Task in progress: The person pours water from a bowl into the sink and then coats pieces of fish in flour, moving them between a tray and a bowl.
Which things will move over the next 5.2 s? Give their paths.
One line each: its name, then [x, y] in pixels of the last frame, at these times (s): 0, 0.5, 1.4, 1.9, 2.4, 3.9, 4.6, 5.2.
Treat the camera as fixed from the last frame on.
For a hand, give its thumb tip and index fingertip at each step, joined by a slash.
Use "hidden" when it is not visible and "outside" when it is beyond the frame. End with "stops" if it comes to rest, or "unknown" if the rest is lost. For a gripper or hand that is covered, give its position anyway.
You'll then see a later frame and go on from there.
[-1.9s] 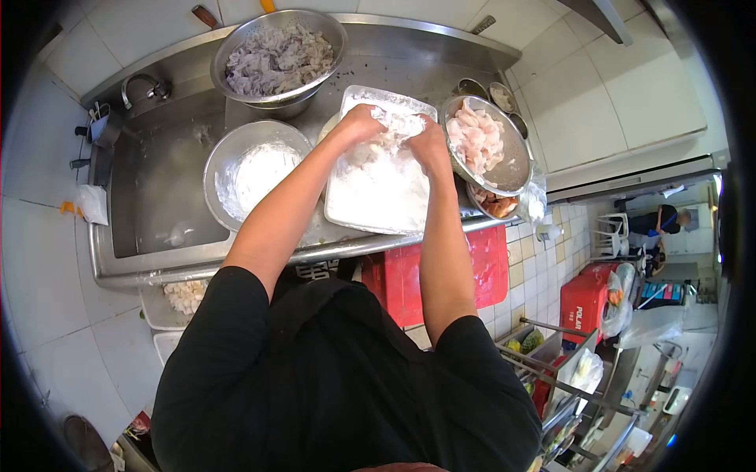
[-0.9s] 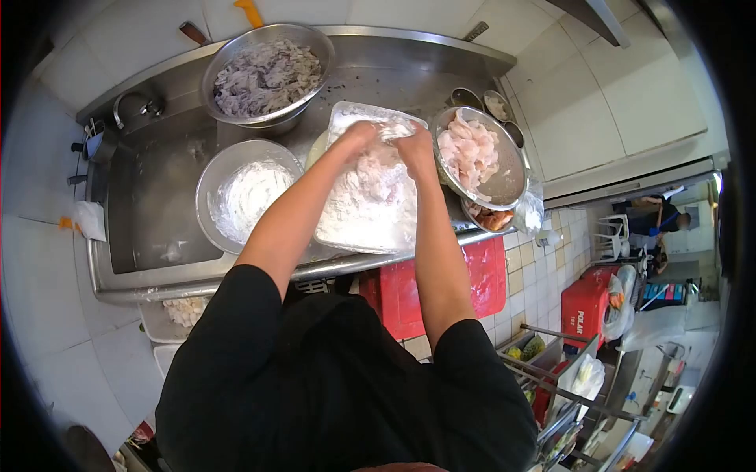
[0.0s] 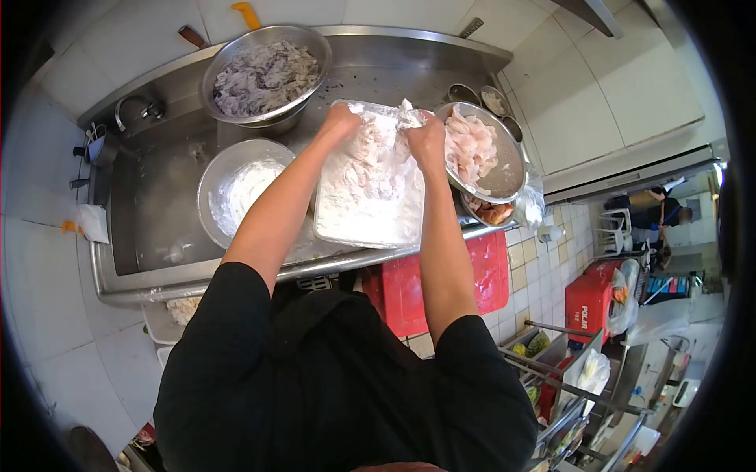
flour-coated fish pieces: [380, 137] [371, 152] [382, 133] [367, 139] [368, 171] [377, 178] [369, 178] [371, 207]
left hand: [362, 123]/[350, 122] [387, 132]/[376, 132] [376, 123]/[358, 126] [377, 133]/[369, 133] [374, 176]/[365, 156] [357, 171]/[352, 171] [356, 172]/[356, 166] [355, 195]/[354, 193]
right hand: [402, 129]/[414, 115] [369, 149]/[375, 133] [394, 130]/[399, 119] [363, 143]/[379, 118] [363, 201]/[377, 156] [413, 181]/[406, 173] [405, 191]/[404, 182] [396, 213]/[395, 203]

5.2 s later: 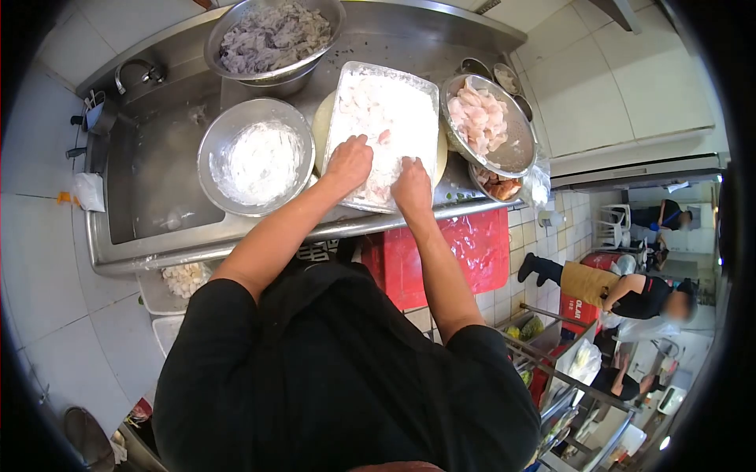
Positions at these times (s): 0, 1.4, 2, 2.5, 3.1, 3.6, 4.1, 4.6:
flour-coated fish pieces: [380, 171] [415, 162] [387, 154] [253, 149] [385, 176] [407, 150] [384, 155] [407, 158]
left hand: [364, 157]/[363, 156] [368, 137]/[362, 121] [346, 140]/[349, 132] [251, 173]/[247, 156] [355, 180]/[363, 162] [356, 154]/[356, 151] [359, 140]/[356, 127] [392, 155]/[399, 145]
right hand: [405, 178]/[405, 168] [437, 155]/[435, 145] [414, 148]/[406, 136] [259, 174]/[257, 144] [398, 179]/[403, 164] [426, 155]/[430, 138] [412, 169]/[409, 168] [427, 149]/[423, 140]

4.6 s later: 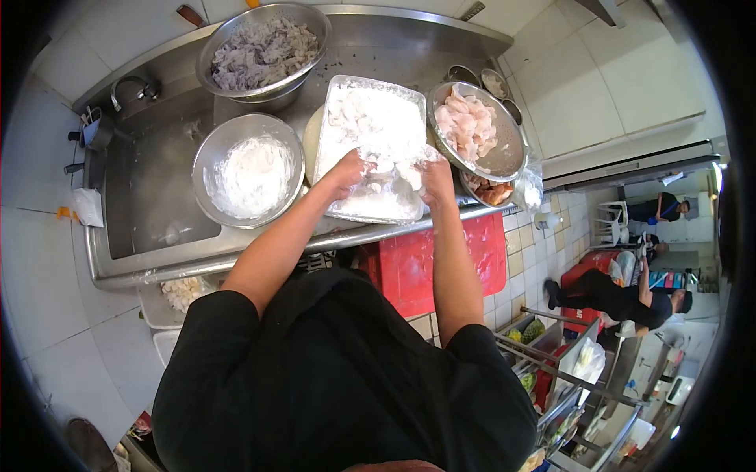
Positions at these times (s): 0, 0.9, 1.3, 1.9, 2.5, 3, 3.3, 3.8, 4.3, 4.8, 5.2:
flour-coated fish pieces: [396, 168] [347, 157] [250, 177] [377, 120] [381, 137] [363, 155] [368, 146] [373, 134] [363, 150] [396, 112] [385, 134]
left hand: [380, 165]/[387, 155] [312, 163]/[315, 153] [243, 184]/[235, 176] [357, 128]/[368, 96] [369, 124]/[363, 112] [359, 119]/[351, 109] [349, 116]/[341, 111] [368, 102]/[374, 102] [349, 128]/[352, 123] [371, 103]/[382, 95] [371, 108]/[370, 101]
right hand: [414, 158]/[410, 149] [378, 159]/[372, 145] [270, 183]/[258, 171] [389, 144]/[400, 116] [406, 136]/[405, 121] [385, 171]/[378, 152] [398, 149]/[400, 135] [396, 118]/[390, 109] [383, 159]/[384, 139] [411, 126]/[413, 109] [416, 135]/[417, 124]

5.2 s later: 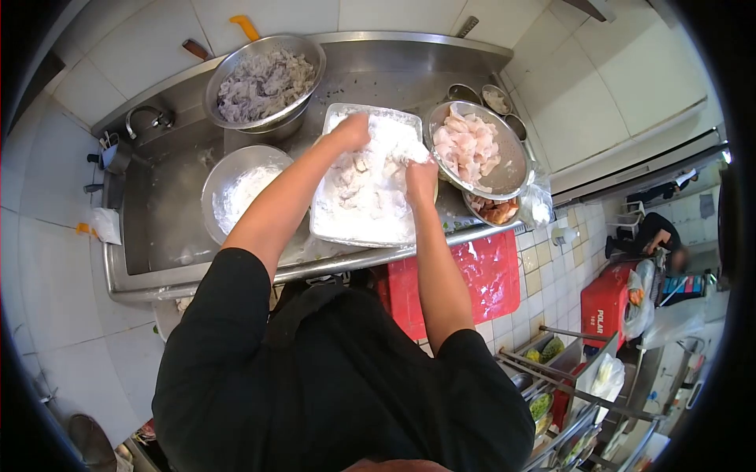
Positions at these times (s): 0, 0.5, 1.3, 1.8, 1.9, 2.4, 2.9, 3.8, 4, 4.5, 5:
flour-coated fish pieces: [380, 159] [380, 156] [363, 177] [376, 147] [377, 152] [376, 159] [358, 172] [361, 146] [363, 148] [316, 157] [242, 180]
left hand: [366, 134]/[366, 127] [364, 128]/[368, 127] [351, 161]/[358, 155] [356, 123]/[356, 125] [367, 134]/[364, 133] [378, 132]/[377, 138] [345, 155]/[346, 147] [356, 114]/[362, 116] [361, 122]/[365, 123] [258, 119]/[264, 116] [236, 202]/[230, 188]
right hand: [408, 159]/[409, 148] [409, 151]/[401, 146] [383, 166]/[389, 150] [400, 144]/[395, 137] [394, 144]/[389, 137] [390, 143]/[386, 136] [376, 174]/[384, 152] [380, 147]/[373, 136] [370, 151]/[375, 137] [360, 151]/[350, 147] [259, 183]/[252, 156]

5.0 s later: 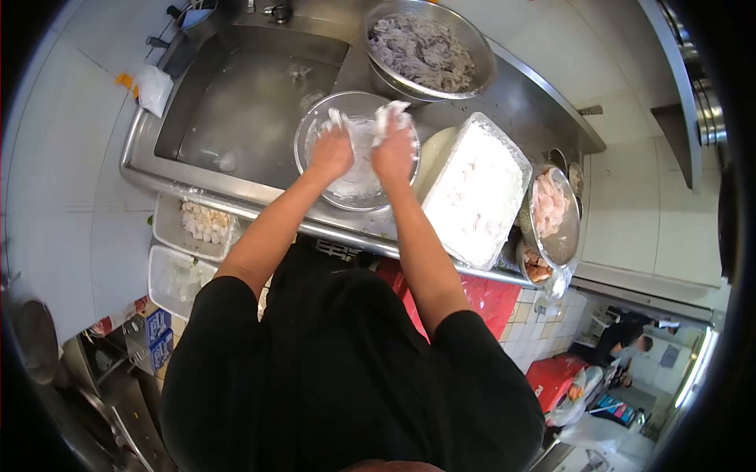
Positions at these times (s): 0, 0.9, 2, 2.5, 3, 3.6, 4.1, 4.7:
flour-coated fish pieces: [364, 127] [484, 194] [498, 197] [502, 208] [501, 199] [518, 199] [505, 202] [442, 155]
left hand: [343, 145]/[341, 126] [453, 181]/[459, 178] [492, 176]/[488, 169] [474, 164]/[471, 157] [496, 169]/[496, 159] [511, 170]/[506, 168] [479, 161]/[478, 156] [376, 121]/[375, 119]
right hand: [383, 142]/[393, 113] [498, 213]/[500, 198] [513, 196]/[508, 184] [526, 213]/[522, 203] [522, 199]/[514, 189] [529, 207]/[523, 196] [524, 209]/[518, 198] [452, 165]/[455, 144]

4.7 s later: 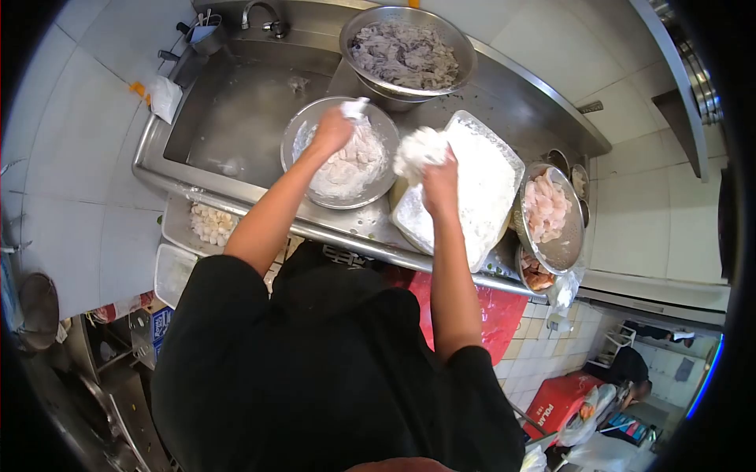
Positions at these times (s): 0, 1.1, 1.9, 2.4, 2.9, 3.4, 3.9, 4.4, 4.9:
flour-coated fish pieces: [413, 149] [466, 218] [459, 209] [452, 190] [494, 194] [479, 219] [428, 178] [330, 150] [359, 146]
left hand: [351, 121]/[352, 119] [450, 225]/[471, 203] [441, 183]/[447, 169] [453, 165]/[447, 160] [493, 185]/[495, 173] [432, 213]/[440, 206] [393, 160]/[394, 151] [313, 156]/[318, 145] [345, 156]/[351, 137]
right hand: [418, 156]/[421, 136] [465, 226]/[478, 209] [488, 224]/[492, 210] [472, 209]/[481, 194] [485, 202]/[490, 188] [503, 215]/[501, 204] [456, 188]/[456, 175] [352, 177]/[354, 157] [375, 159]/[372, 146]

